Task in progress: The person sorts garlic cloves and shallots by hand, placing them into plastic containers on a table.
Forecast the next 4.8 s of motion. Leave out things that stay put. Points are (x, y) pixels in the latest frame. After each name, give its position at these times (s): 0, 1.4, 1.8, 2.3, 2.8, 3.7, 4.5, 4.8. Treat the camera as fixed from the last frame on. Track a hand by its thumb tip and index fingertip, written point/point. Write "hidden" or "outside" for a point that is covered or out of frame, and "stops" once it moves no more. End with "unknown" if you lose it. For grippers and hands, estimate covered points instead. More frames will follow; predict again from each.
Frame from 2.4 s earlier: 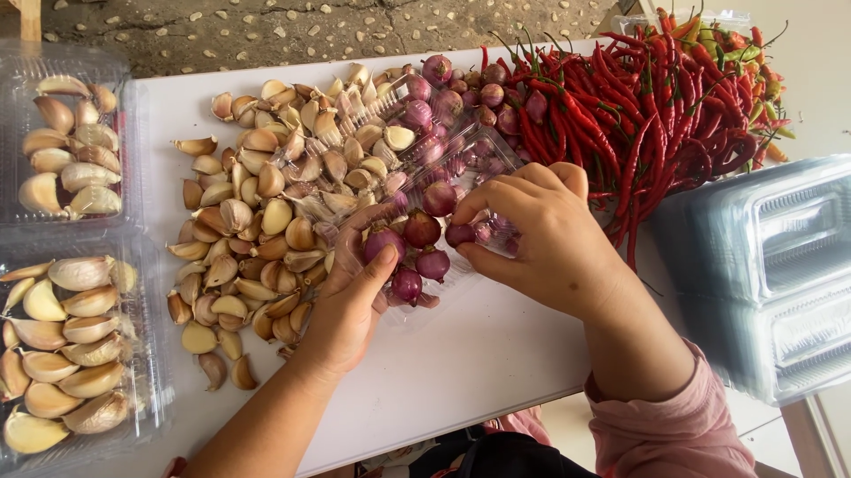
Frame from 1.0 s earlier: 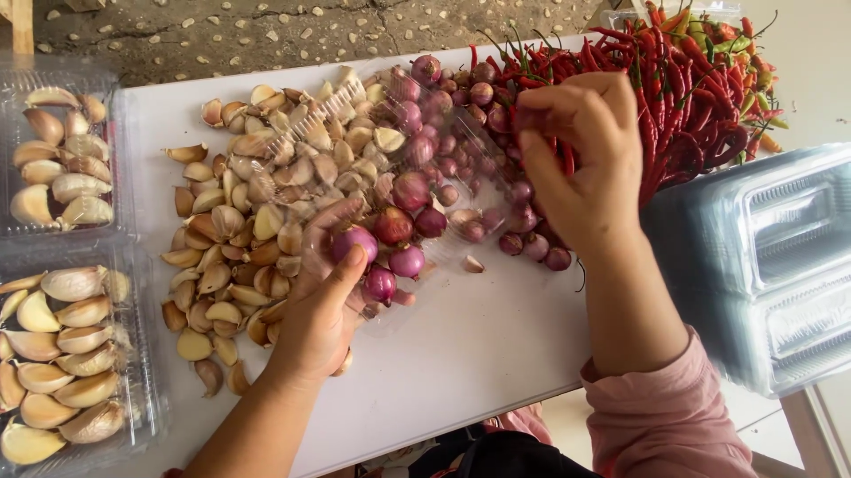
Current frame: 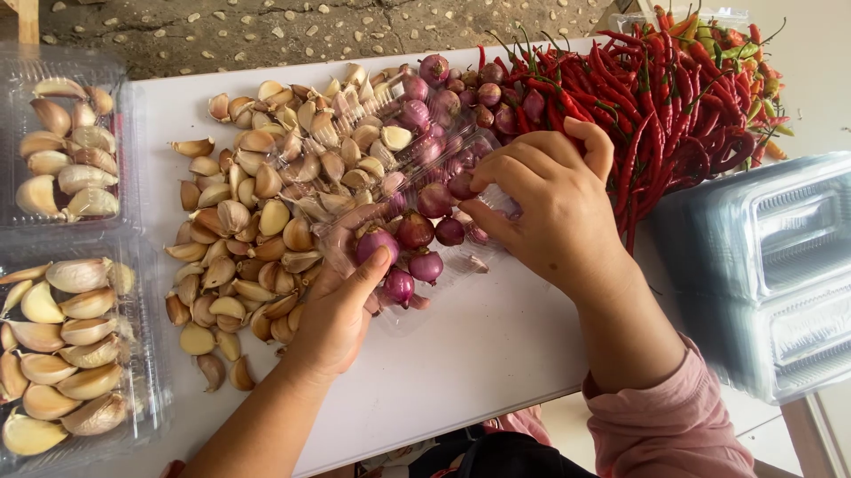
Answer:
clear plastic clamshell container: (419, 223) (434, 232) (428, 228) (433, 230) (416, 217) (406, 209) (416, 218) (419, 221)
small dark purple shallot: (449, 231) (463, 252) (464, 246) (470, 249) (451, 235) (442, 227) (451, 235) (455, 238)
small purple shallot: (463, 185) (489, 219) (474, 205) (473, 191) (458, 181) (447, 172) (458, 183) (462, 185)
small round purple shallot: hidden hidden hidden hidden hidden (525, 164) (475, 210) (478, 214)
left hand: (386, 251)/(383, 208) (399, 257)/(401, 216) (391, 252)/(392, 206) (394, 254)/(396, 214) (366, 248)/(368, 206) (357, 242)/(359, 200) (372, 246)/(371, 205) (375, 247)/(372, 208)
right hand: (458, 196)/(482, 187) (439, 223)/(456, 197) (477, 214)/(486, 184) (469, 205)/(481, 181) (558, 129)/(550, 121) (517, 191)/(530, 164) (495, 204)/(482, 187) (482, 214)/(478, 180)

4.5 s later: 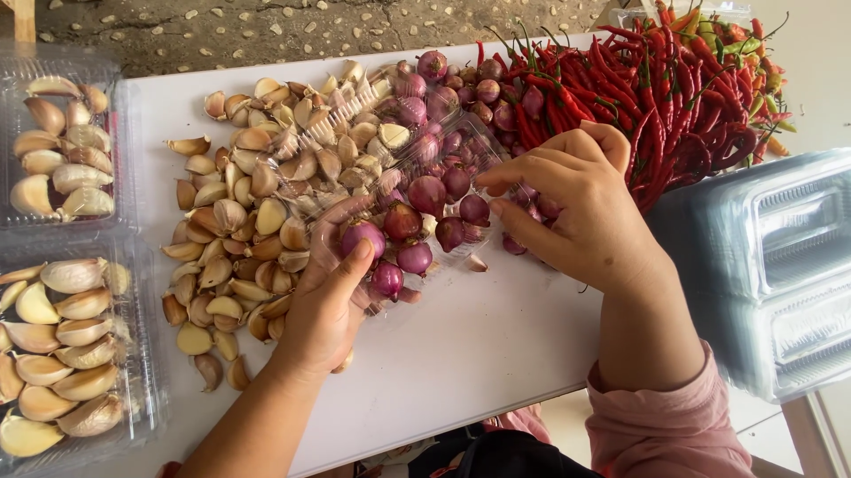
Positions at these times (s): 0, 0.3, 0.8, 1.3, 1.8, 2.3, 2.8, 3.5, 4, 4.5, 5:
clear plastic clamshell container: (414, 216) (417, 219) (421, 222) (423, 222) (455, 254) (449, 261) (366, 283) (17, 448) outside outside outside
small dark purple shallot: (449, 234) (453, 236) (455, 238) (454, 241) (473, 293) (454, 286) (410, 289) (103, 415) (11, 413) outside outside
small purple shallot: (456, 181) (461, 183) (464, 190) (465, 189) (505, 245) (481, 240) (410, 228) (47, 357) outside outside (114, 461)
small round purple shallot: (473, 208) (477, 212) (476, 216) (480, 220) (513, 281) (492, 276) (438, 267) (118, 371) (2, 376) outside outside
left hand: (369, 245)/(368, 203) (372, 245)/(370, 206) (378, 245)/(379, 208) (379, 247)/(375, 199) (354, 262)/(414, 239) (331, 254)/(413, 232) (300, 320)/(311, 277) outside outside outside outside
right hand: (493, 202)/(481, 184) (481, 212)/(476, 178) (477, 227)/(489, 196) (474, 208)/(495, 206) (575, 91)/(495, 87) (509, 201)/(490, 142) (471, 212)/(427, 146) (130, 290)/(102, 246) (5, 250)/(8, 263) outside (64, 357)/(83, 357)

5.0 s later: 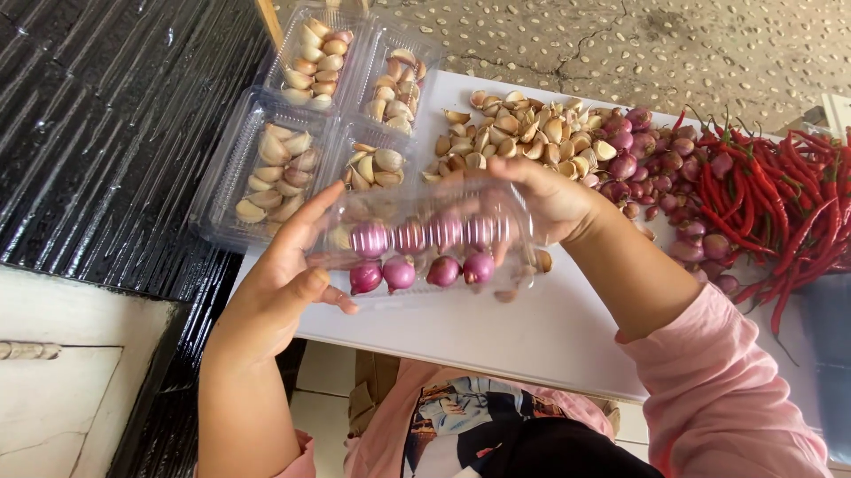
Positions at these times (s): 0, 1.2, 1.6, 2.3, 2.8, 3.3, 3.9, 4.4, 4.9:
clear plastic clamshell container: (425, 243) (270, 169) (267, 167) (265, 166) (275, 160) (325, 160) hidden hidden hidden
left hand: (318, 271)/(339, 190) (222, 193)/(197, 157) (219, 190)/(186, 158) (308, 213)/(309, 189) (314, 205)/(308, 182) (607, 248)/(625, 222) outside outside outside
right hand: (491, 164)/(431, 191) (319, 214)/(322, 162) (325, 221)/(328, 171) (450, 134)/(425, 130) (416, 162)/(434, 104) (616, 216)/(608, 197) outside outside outside

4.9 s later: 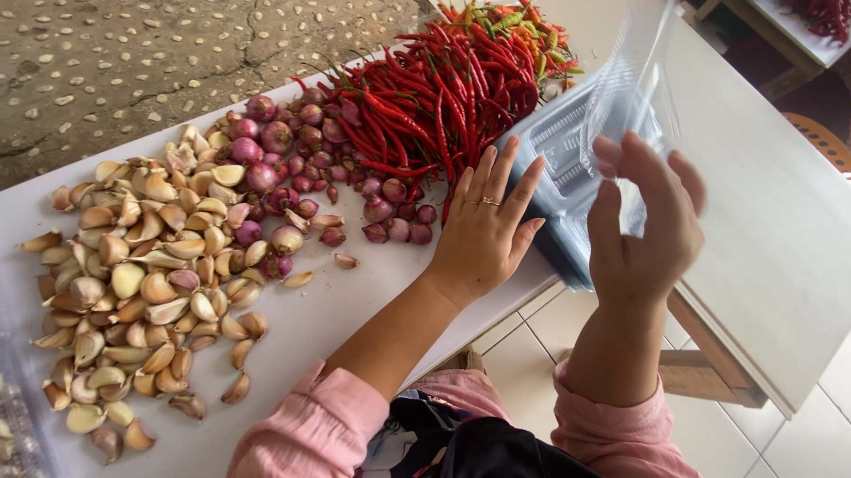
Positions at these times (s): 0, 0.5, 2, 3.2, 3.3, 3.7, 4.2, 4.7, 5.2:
clear plastic clamshell container: (630, 113) (195, 231) (194, 205) (109, 198) (112, 197) (111, 201) (115, 198) (108, 198) (245, 219)
large reddish-purple shallot: hidden hidden (199, 272) (128, 283) (129, 284) (132, 283) (137, 279) (132, 284) (244, 288)
bright purple shallot: hidden hidden hidden hidden hidden hidden hidden (295, 135) (216, 237)
left hand: (540, 217)/(540, 163) outside/(125, 233) (144, 283)/(179, 241) (122, 286)/(77, 244) (123, 286)/(79, 243) (129, 288)/(90, 243) (131, 289)/(94, 243) (122, 295)/(84, 249) (251, 293)/(221, 240)
right hand: (616, 180)/(625, 149) (320, 187)/(309, 216) (209, 291)/(204, 259) (274, 188)/(268, 170) (271, 204)/(270, 185) (258, 241)/(269, 217) (240, 240)/(263, 217) (297, 157)/(305, 120) (237, 242)/(206, 230)

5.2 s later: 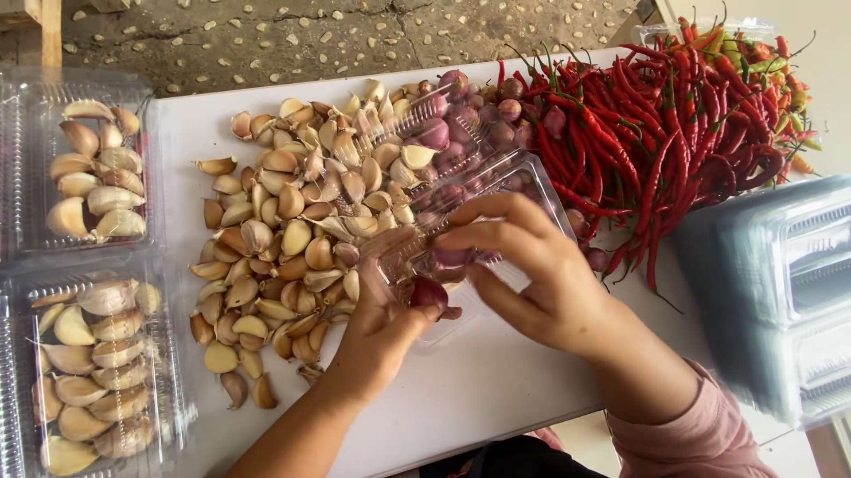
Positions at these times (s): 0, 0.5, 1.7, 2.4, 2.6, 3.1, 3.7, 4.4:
clear plastic clamshell container: (459, 226) (466, 240) (397, 193) (403, 204) (384, 197) (442, 217) (439, 225) (422, 215)
large reddish-purple shallot: (427, 295) (435, 306) (377, 288) (377, 287) (369, 284) (409, 298) (408, 300) (392, 292)
bright purple shallot: (451, 252) (425, 273) (345, 251) (346, 252) (338, 253) (387, 260) (385, 263) (369, 255)
dusky purple shallot: hidden hidden hidden hidden (557, 130) (443, 271) (440, 269) (430, 269)
left hand: (434, 304)/(413, 233) (442, 314)/(432, 248) (345, 290)/(343, 218) (348, 284)/(340, 221) (335, 269)/(329, 220) (384, 266)/(388, 226) (384, 263)/(390, 224) (362, 263)/(371, 223)
right hand: (469, 263)/(445, 242) (447, 280)/(422, 264) (491, 185)/(490, 169) (473, 198)/(478, 169) (554, 142)/(578, 95) (429, 296)/(439, 250) (445, 290)/(441, 253) (441, 301)/(443, 256)

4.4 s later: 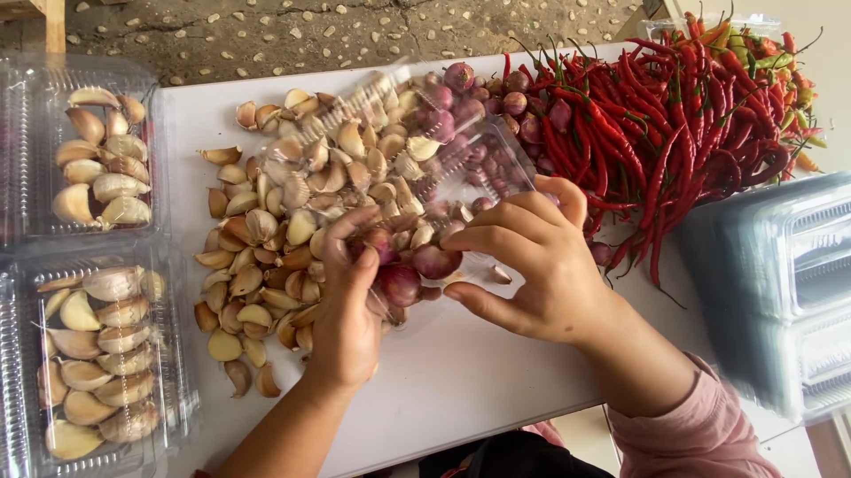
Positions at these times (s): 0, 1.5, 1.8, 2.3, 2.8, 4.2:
clear plastic clamshell container: (428, 206) (440, 213) (439, 213) (442, 217) (441, 218) (447, 223)
large reddish-purple shallot: (398, 283) (407, 289) (407, 291) (408, 290) (404, 293) (415, 294)
bright purple shallot: (375, 246) (386, 251) (386, 251) (398, 253) (388, 254) (396, 254)
left hand: (368, 252)/(377, 213) (381, 255)/(388, 214) (382, 255)/(391, 216) (383, 255)/(390, 214) (384, 260)/(387, 215) (397, 264)/(405, 223)
right hand: (446, 291)/(449, 246) (448, 286)/(445, 247) (457, 285)/(439, 240) (447, 282)/(453, 255) (447, 280)/(451, 260) (449, 272)/(450, 232)

